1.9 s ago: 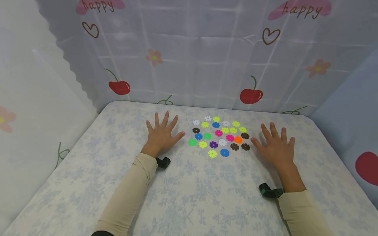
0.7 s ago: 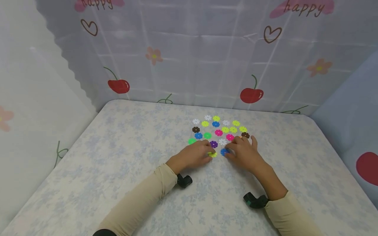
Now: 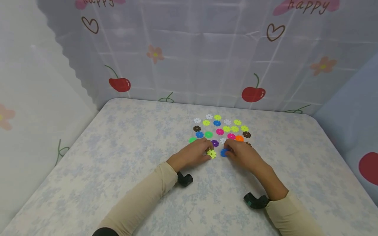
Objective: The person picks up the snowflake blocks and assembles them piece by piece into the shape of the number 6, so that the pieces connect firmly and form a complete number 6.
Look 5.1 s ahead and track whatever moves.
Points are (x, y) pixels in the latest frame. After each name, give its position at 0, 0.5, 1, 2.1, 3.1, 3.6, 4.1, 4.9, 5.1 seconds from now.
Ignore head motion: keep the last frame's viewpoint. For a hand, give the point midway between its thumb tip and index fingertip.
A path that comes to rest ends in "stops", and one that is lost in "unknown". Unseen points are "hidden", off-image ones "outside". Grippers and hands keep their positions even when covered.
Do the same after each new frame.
blue snowflake block: (224, 153) (220, 152) (219, 152) (216, 155) stops
brown snowflake block: (236, 145) (236, 145) (236, 145) (236, 145) (235, 149) (224, 152) (222, 153) stops
right hand: (226, 153) (223, 154) (221, 154) (219, 158) (237, 149) (228, 153) (226, 152) stops

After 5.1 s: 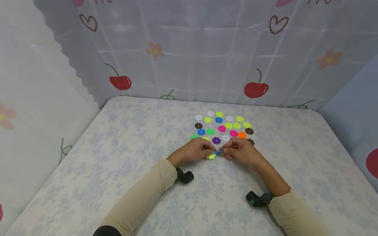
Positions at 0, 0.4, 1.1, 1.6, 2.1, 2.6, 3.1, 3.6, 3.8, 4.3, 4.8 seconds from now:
brown snowflake block: (222, 151) (223, 150) (222, 149) (222, 150) (221, 149) (220, 151) (220, 151) (220, 151) (216, 152) stops
brown snowflake block: (250, 142) (250, 142) (249, 143) (234, 149) (229, 150) (227, 151) (225, 151) (224, 151) (221, 150) stops
white snowflake block: (226, 138) (226, 138) (226, 138) (226, 138) (226, 138) (226, 138) (226, 138) (226, 138) (226, 138) (226, 138) (234, 146)
right hand: (225, 150) (240, 142) (253, 143) (238, 149) (233, 151) (231, 152) (228, 153) (226, 152) (224, 152) (230, 147) (236, 147)

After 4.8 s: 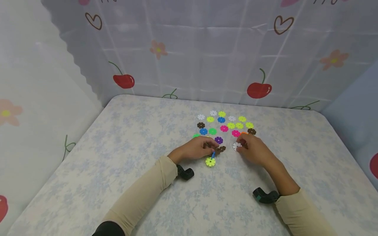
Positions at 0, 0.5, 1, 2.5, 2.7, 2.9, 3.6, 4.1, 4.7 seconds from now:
yellow snowflake block: (210, 162) (211, 163) (210, 163) (209, 167) stops
blue snowflake block: (214, 155) (214, 156) (213, 156) (210, 160) stops
brown snowflake block: (217, 151) (218, 152) (217, 152) (210, 156) (210, 155) (211, 156) (210, 155) stops
brown snowflake block: (222, 149) (223, 150) (221, 150) (213, 151) (213, 151) (214, 152) (213, 152) stops
white snowflake block: (236, 146) (230, 149) (228, 150) (218, 148) stops
purple snowflake block: (219, 140) (219, 140) (219, 140) (221, 142) (225, 146) (226, 147) (225, 148) stops
right hand: (238, 147) (233, 148) (231, 148) (225, 146) (227, 146) (228, 147) (229, 148) (226, 149) (225, 151)

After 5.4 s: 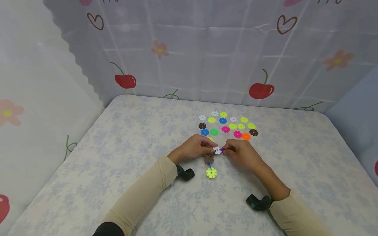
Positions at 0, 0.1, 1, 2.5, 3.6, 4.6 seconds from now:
orange snowflake block: (246, 136) (246, 136) (246, 136) (230, 151) stops
right hand: (225, 153) (225, 153) (250, 138) (232, 150) (229, 151) (244, 143)

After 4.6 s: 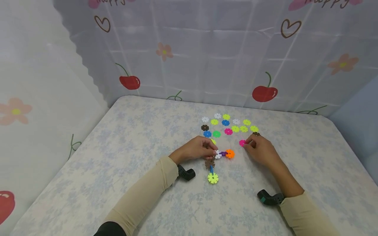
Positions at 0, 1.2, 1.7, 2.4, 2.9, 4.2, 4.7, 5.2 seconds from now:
yellow snowflake block: (213, 178) (215, 178) (217, 179) (221, 181) (222, 181) (226, 185) stops
blue snowflake block: (212, 170) (213, 170) (214, 171) (217, 173) (217, 175) (219, 179) stops
brown snowflake block: (210, 164) (210, 165) (211, 166) (213, 167) (212, 169) (213, 175) stops
brown snowflake block: (213, 159) (212, 159) (212, 160) (213, 162) (213, 163) (212, 168) stops
white snowflake block: (217, 155) (216, 153) (217, 155) (216, 156) (214, 156) (211, 162) stops
purple snowflake block: (223, 153) (221, 151) (221, 151) (220, 151) (218, 152) (215, 156) stops
orange snowflake block: (230, 154) (227, 150) (226, 150) (225, 150) (223, 151) (220, 153) stops
pink snowflake block: (243, 143) (234, 152) (232, 151) (231, 151) (230, 151) (227, 154) stops
brown snowflake block: (256, 134) (256, 134) (256, 134) (256, 134) (256, 134) (237, 154) (234, 154) (233, 154)
right hand: (246, 145) (238, 153) (235, 153) (233, 153) (243, 143) (241, 153) (237, 153) (236, 154)

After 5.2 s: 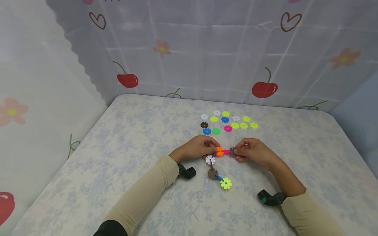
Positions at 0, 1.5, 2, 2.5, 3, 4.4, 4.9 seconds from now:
pink snowflake block: (226, 152) (224, 152) (223, 152) (221, 150) (221, 150) (221, 150) (219, 149)
brown snowflake block: (233, 152) (229, 153) (228, 153) (227, 150) (227, 150) stops
yellow snowflake block: (254, 125) (254, 125) (254, 125) (254, 125) (254, 125) (238, 149) (231, 150)
right hand: (235, 151) (232, 153) (232, 153) (243, 139) (259, 126) (241, 150) (235, 153)

